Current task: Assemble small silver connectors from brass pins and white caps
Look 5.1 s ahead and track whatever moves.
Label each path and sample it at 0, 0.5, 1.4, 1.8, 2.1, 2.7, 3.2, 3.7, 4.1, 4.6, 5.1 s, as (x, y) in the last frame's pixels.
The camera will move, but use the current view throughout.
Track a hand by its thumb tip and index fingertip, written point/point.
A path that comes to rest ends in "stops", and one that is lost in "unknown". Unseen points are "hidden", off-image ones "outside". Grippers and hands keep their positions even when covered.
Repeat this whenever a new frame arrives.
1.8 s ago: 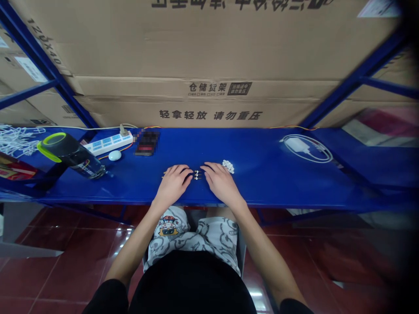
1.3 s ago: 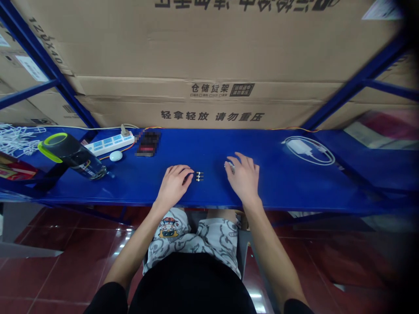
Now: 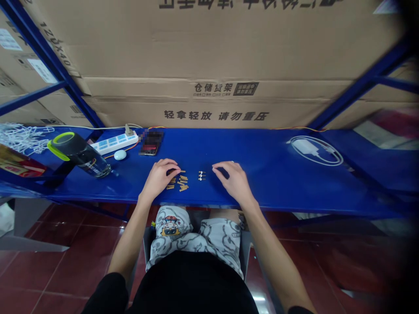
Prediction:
brass pin: (183, 171) (199, 172) (203, 176) (203, 176) (203, 177) (201, 177) (201, 173) (205, 168) (202, 169) stops
small white cap: (213, 167) (204, 174) (207, 176) (205, 177) (205, 177) (202, 177) (200, 173) (204, 168) (201, 169) stops
left hand: (180, 169)/(181, 170) (198, 172)/(198, 174) (201, 177)/(201, 175) (201, 178)/(201, 176) (201, 178)/(201, 176) (201, 178)/(201, 176) (200, 176)/(200, 175) (194, 172)/(197, 170) (194, 175)/(197, 173) (192, 176)/(200, 170) (203, 179)/(202, 170)
right hand: (215, 169)/(212, 169) (206, 176)/(202, 174) (206, 178)/(207, 175) (205, 179)/(205, 177) (205, 179)/(204, 176) (205, 177)/(202, 175) (205, 175)/(203, 176) (210, 167)/(208, 170) (206, 167)/(204, 170) stops

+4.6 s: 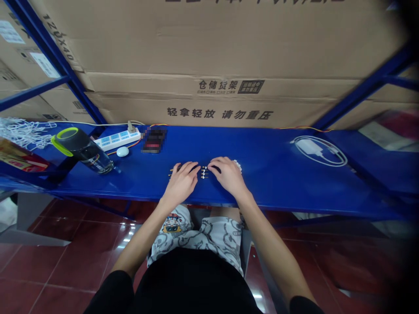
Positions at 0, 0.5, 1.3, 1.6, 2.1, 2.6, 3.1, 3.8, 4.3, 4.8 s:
left hand: (195, 174)/(203, 168) (206, 177)/(205, 168) (203, 176)/(203, 169) (203, 177)/(204, 170) (203, 177)/(205, 171) (201, 175)/(203, 175) (199, 173)/(202, 173) (195, 173)/(200, 168) stops
right hand: (211, 166)/(207, 169) (208, 166)/(206, 169) (209, 169)/(208, 171) (207, 169)/(205, 171) (206, 168)/(205, 171) (209, 168)/(208, 170) (214, 167)/(207, 166) (215, 174)/(208, 166) stops

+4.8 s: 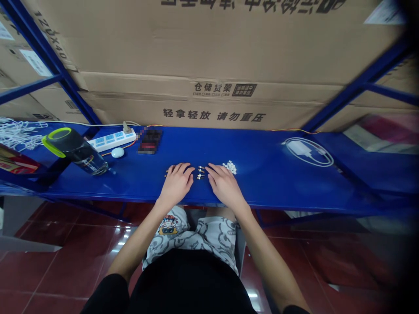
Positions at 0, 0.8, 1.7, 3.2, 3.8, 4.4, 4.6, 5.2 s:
brass pin: hidden hidden hidden (169, 167) (170, 166) (200, 172) stops
left hand: (192, 175)/(196, 169) (180, 169)/(186, 153) (179, 165)/(184, 154) (167, 167)/(169, 167) (166, 167)/(167, 167) (200, 172)/(200, 174) (202, 175)/(202, 174) (199, 173)/(198, 172)
right hand: (211, 175)/(204, 168) (186, 171)/(190, 157) (202, 146)/(198, 141) (223, 167)/(220, 169) (223, 167)/(220, 169) (204, 177)/(201, 171) stops

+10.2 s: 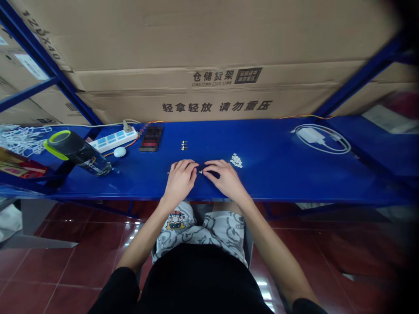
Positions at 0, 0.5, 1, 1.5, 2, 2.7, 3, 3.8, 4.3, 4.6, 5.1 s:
left hand: (195, 169)/(201, 166) (195, 171)/(201, 166) (195, 171)/(201, 166) (195, 171)/(201, 166) (196, 171)/(202, 166) (196, 171)/(201, 166) (196, 171)/(201, 166) (195, 171)/(201, 166) (196, 170)/(204, 164) (185, 163)/(189, 161) (182, 163)/(181, 165)
right hand: (205, 171)/(202, 172) (212, 171)/(204, 165) (211, 171)/(204, 165) (211, 171)/(204, 165) (211, 171)/(204, 165) (211, 171)/(205, 165) (211, 171)/(204, 165) (222, 164)/(217, 160) (227, 165)/(223, 163) (221, 165)/(215, 166) (218, 165)/(212, 167)

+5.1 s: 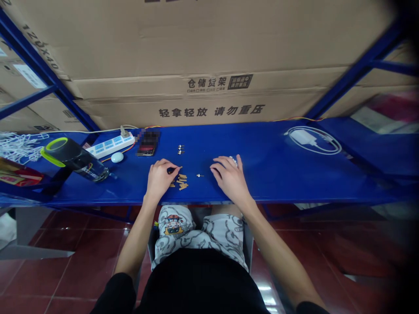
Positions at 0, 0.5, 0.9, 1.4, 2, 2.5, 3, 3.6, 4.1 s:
brass pin: (180, 167) (195, 169) (200, 174) (202, 174) (202, 172) (203, 175) (205, 177) stops
small white cap: hidden (205, 171) (202, 174) (204, 173) (205, 173) (206, 176) (208, 178) stops
left hand: (179, 167)/(178, 169) (191, 168)/(191, 170) (198, 172)/(198, 173) (204, 179)/(202, 174) (200, 174)/(201, 172) (200, 174)/(202, 174) (203, 177)/(204, 176) stops
right hand: (214, 168)/(209, 170) (208, 172)/(204, 171) (205, 175)/(199, 174) (206, 174)/(202, 174) (206, 173)/(203, 173) (206, 176)/(204, 178) (207, 178)/(209, 181) stops

